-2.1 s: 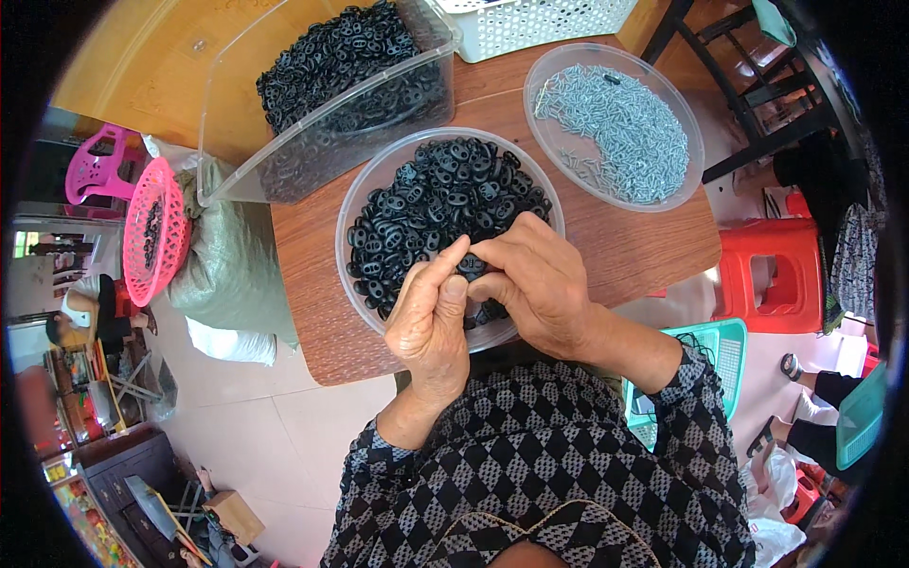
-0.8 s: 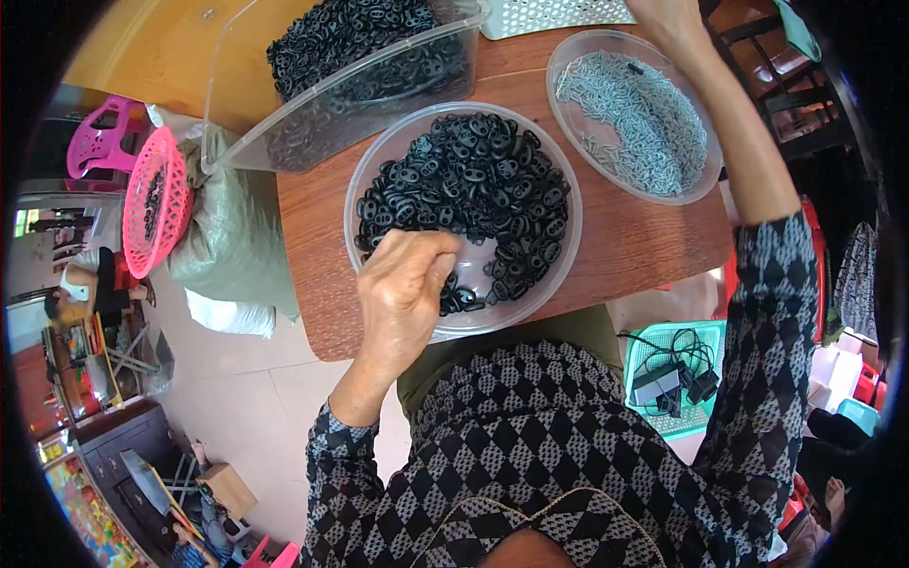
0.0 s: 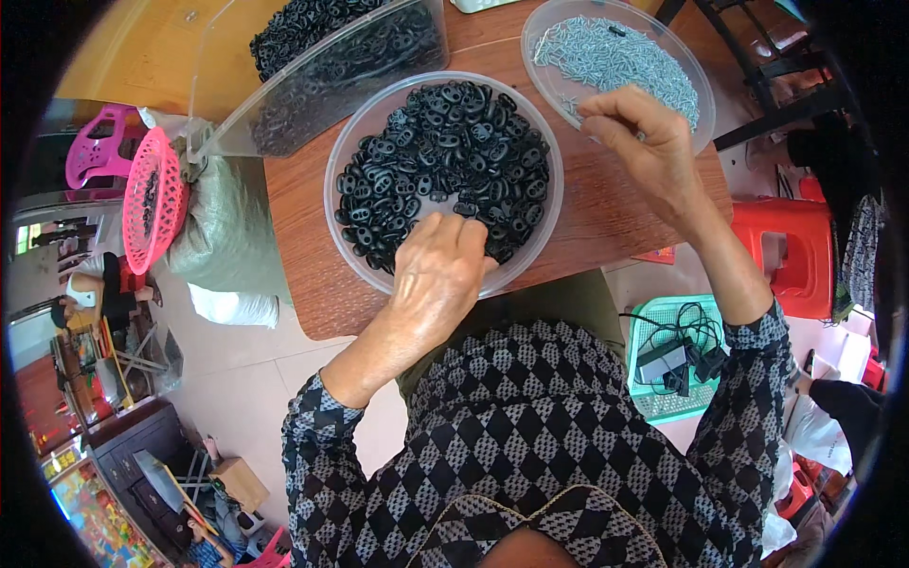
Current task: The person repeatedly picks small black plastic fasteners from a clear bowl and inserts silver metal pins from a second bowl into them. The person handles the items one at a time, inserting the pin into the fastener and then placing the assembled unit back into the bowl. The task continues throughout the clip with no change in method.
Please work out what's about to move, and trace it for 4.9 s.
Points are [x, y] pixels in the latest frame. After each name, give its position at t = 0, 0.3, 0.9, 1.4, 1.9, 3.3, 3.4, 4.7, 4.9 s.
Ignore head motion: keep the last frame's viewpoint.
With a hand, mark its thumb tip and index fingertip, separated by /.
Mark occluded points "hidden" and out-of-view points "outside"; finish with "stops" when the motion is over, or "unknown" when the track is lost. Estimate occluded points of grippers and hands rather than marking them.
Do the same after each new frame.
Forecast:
black plastic fastener: hidden hidden [468, 243] [468, 213] [471, 217] [471, 223] [471, 225] [468, 221] [463, 224]
left hand: [485, 265]/[477, 245] [488, 257]/[487, 238] [467, 241]/[448, 207] [464, 216]/[458, 195] [469, 217]/[459, 198] [463, 219]/[466, 216] [461, 218]/[465, 216] [464, 222]/[464, 205] [469, 226]/[466, 210]
right hand: [594, 123]/[589, 109] [587, 143]/[582, 131] [493, 247]/[490, 234] [477, 227]/[476, 209] [480, 231]/[479, 214] [489, 218]/[483, 214] [488, 219]/[483, 215] [491, 227]/[483, 217] [584, 137]/[575, 123]

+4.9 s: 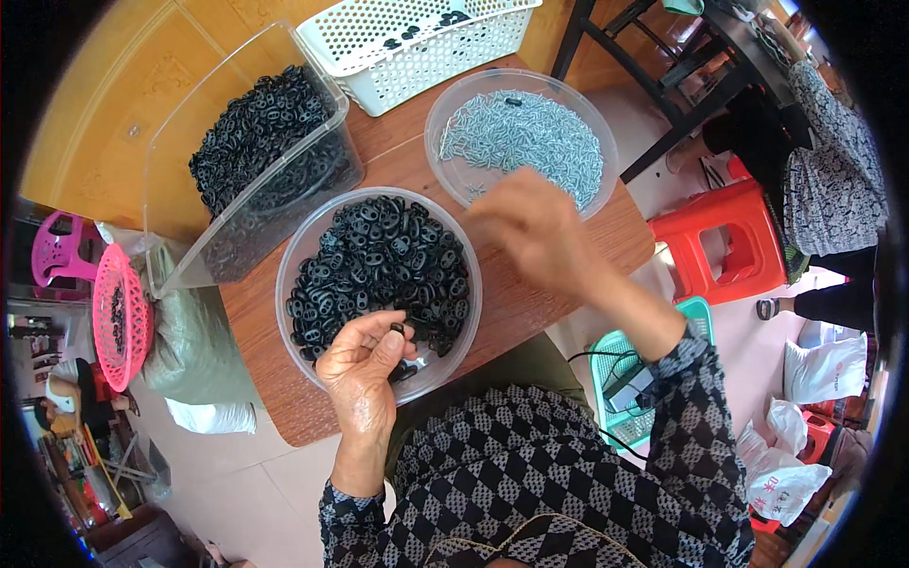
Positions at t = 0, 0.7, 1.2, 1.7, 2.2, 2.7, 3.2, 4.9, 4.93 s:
black plastic fastener: [398, 329] [414, 336] [415, 334] [411, 330] [391, 312] [367, 315] [373, 322] [376, 328] [376, 329]
left hand: [403, 330]/[398, 316] [415, 337]/[412, 326] [415, 335]/[412, 327] [412, 330]/[411, 322] [389, 311]/[390, 307] [363, 317]/[361, 312] [368, 322]/[366, 315] [376, 332]/[374, 319] [376, 332]/[374, 319]
right hand: [488, 228]/[477, 218] [495, 177]/[492, 172] [493, 184]/[489, 176] [488, 171]/[492, 166] [416, 318]/[423, 307] [403, 337]/[400, 329] [400, 337]/[403, 334] [399, 326]/[402, 325] [399, 326]/[403, 325]

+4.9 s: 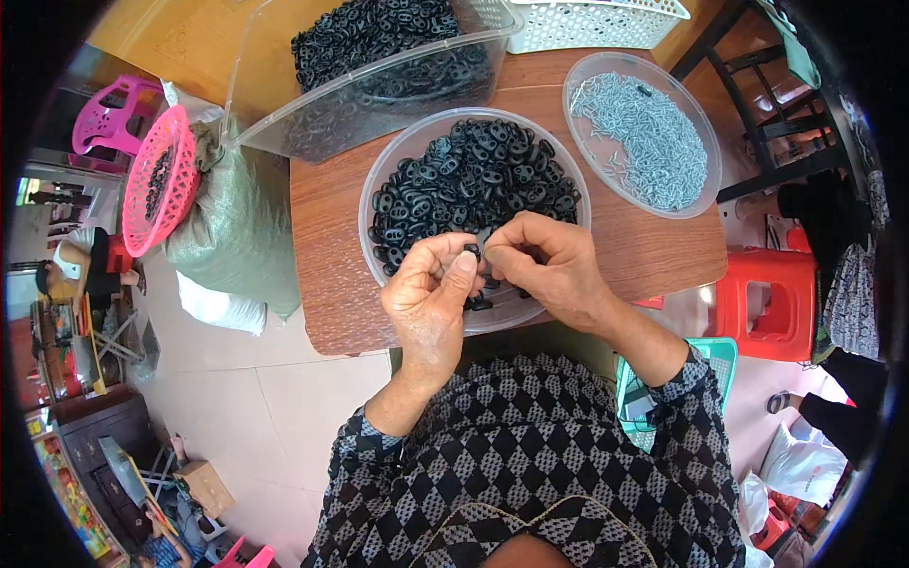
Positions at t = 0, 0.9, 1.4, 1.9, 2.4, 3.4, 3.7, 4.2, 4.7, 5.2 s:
black plastic fastener: [470, 251] [467, 242] [468, 243] [442, 240] [458, 252] [473, 255] [476, 254] [479, 252] [479, 246] [487, 252]
black plastic fastener insert: hidden hidden hidden hidden [499, 255] [489, 239] [488, 240] [484, 243] [488, 245] [493, 249]
silver metal pin: [483, 253] [477, 239] [475, 236] [450, 232] hidden hidden hidden hidden hidden hidden
left hand: [470, 255]/[470, 241] [465, 244]/[465, 231] [468, 251]/[466, 234] [442, 246]/[440, 224] [458, 257]/[455, 234] [470, 257]/[469, 240] [474, 256]/[467, 237] [478, 257]/[468, 232] stops
right hand: [494, 256]/[497, 257] [490, 247]/[492, 248] [487, 248]/[493, 253] [504, 281]/[502, 269] [504, 268]/[507, 253] [505, 242]/[491, 230] [504, 241]/[494, 230] [504, 250]/[497, 237] [499, 264]/[495, 235] [501, 269]/[501, 232]

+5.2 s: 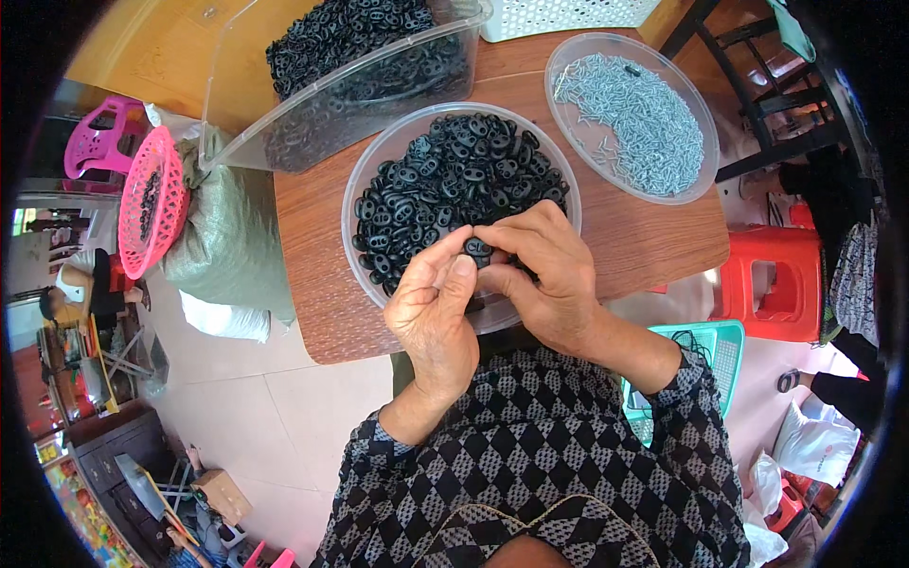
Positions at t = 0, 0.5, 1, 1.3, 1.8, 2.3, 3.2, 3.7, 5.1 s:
black plastic fastener: [474, 253] [481, 253] [476, 255] [477, 257] [476, 266] [462, 265] [467, 270] [490, 247] hidden
left hand: [463, 259]/[459, 230] [477, 265]/[468, 227] [474, 267]/[467, 230] [472, 267]/[464, 232] [473, 282]/[459, 248] [451, 262]/[431, 227] [462, 285]/[449, 249] [474, 264]/[476, 227] [463, 265]/[475, 247]
right hand: [490, 270]/[487, 232] [495, 271]/[495, 235] [488, 277]/[488, 237] [487, 280]/[490, 241] [482, 284]/[487, 246] [468, 282]/[474, 242] [464, 284]/[475, 254] [500, 259]/[509, 232] [652, 250]/[646, 232]

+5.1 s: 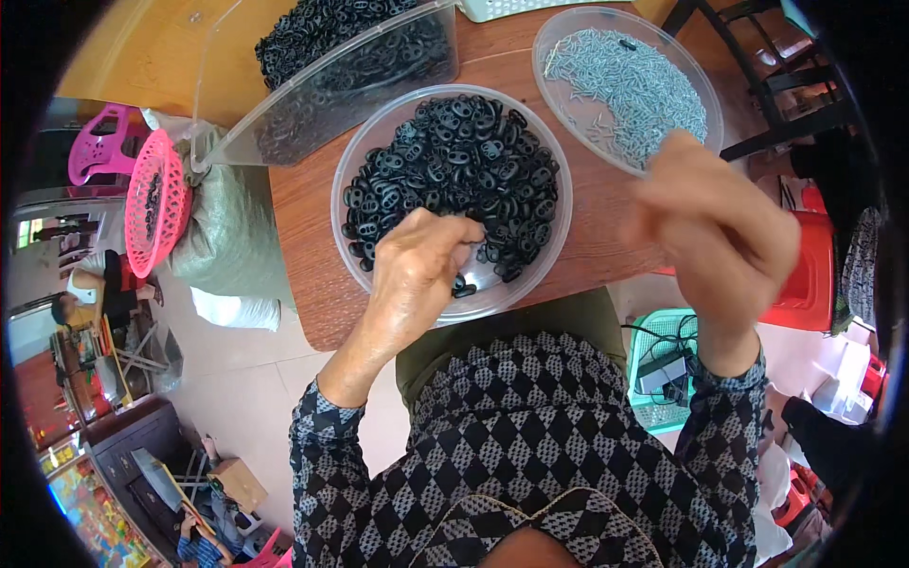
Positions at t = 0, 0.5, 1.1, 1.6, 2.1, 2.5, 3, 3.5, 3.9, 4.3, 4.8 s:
black plastic fastener: hidden hidden hidden [476, 233] [485, 255] [477, 257] [480, 264] [489, 267] [486, 258] [471, 241] [466, 242]
silver metal pin: hidden hidden hidden hidden hidden hidden hidden hidden hidden [504, 218] [477, 234]
left hand: [457, 249]/[469, 231] [466, 286]/[465, 270] [469, 240]/[483, 231] [471, 252]/[471, 218] [482, 250]/[480, 217] [475, 268]/[468, 238] [485, 264]/[478, 253] [490, 268]/[483, 255] [487, 254]/[483, 247] [471, 240]/[472, 231] [465, 247]/[465, 230]
right hand: [647, 237]/[639, 218] [728, 563]/[725, 567] [690, 545]/[682, 551] [613, 328]/[603, 316] [494, 262]/[484, 244] [486, 267]/[490, 254] [591, 145]/[588, 139] [593, 102]/[602, 106] [603, 102]/[607, 106] [520, 218]/[520, 212] [491, 240]/[486, 226]

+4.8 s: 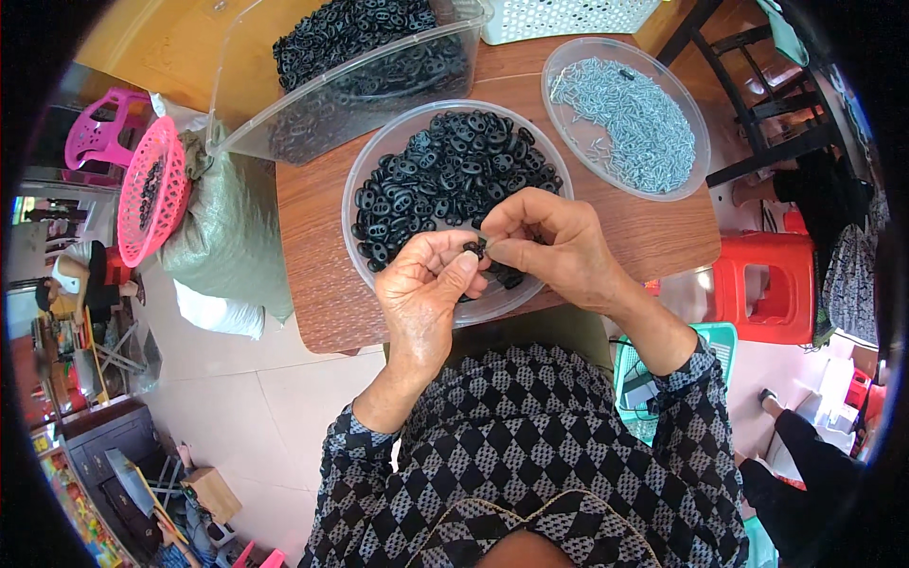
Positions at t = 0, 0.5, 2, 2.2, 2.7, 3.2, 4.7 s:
black plastic fastener: [472, 250] hidden [459, 249] [460, 246] [454, 243] [457, 237] [405, 240]
silver metal pin: [483, 243] [483, 250] hidden hidden [463, 240] hidden [415, 233]
right hand: [496, 248]/[492, 235] [495, 251]/[490, 231] [475, 245]/[481, 245] [471, 243]/[478, 240] [479, 248]/[484, 246] [473, 241]/[485, 242] [474, 229]/[479, 220]

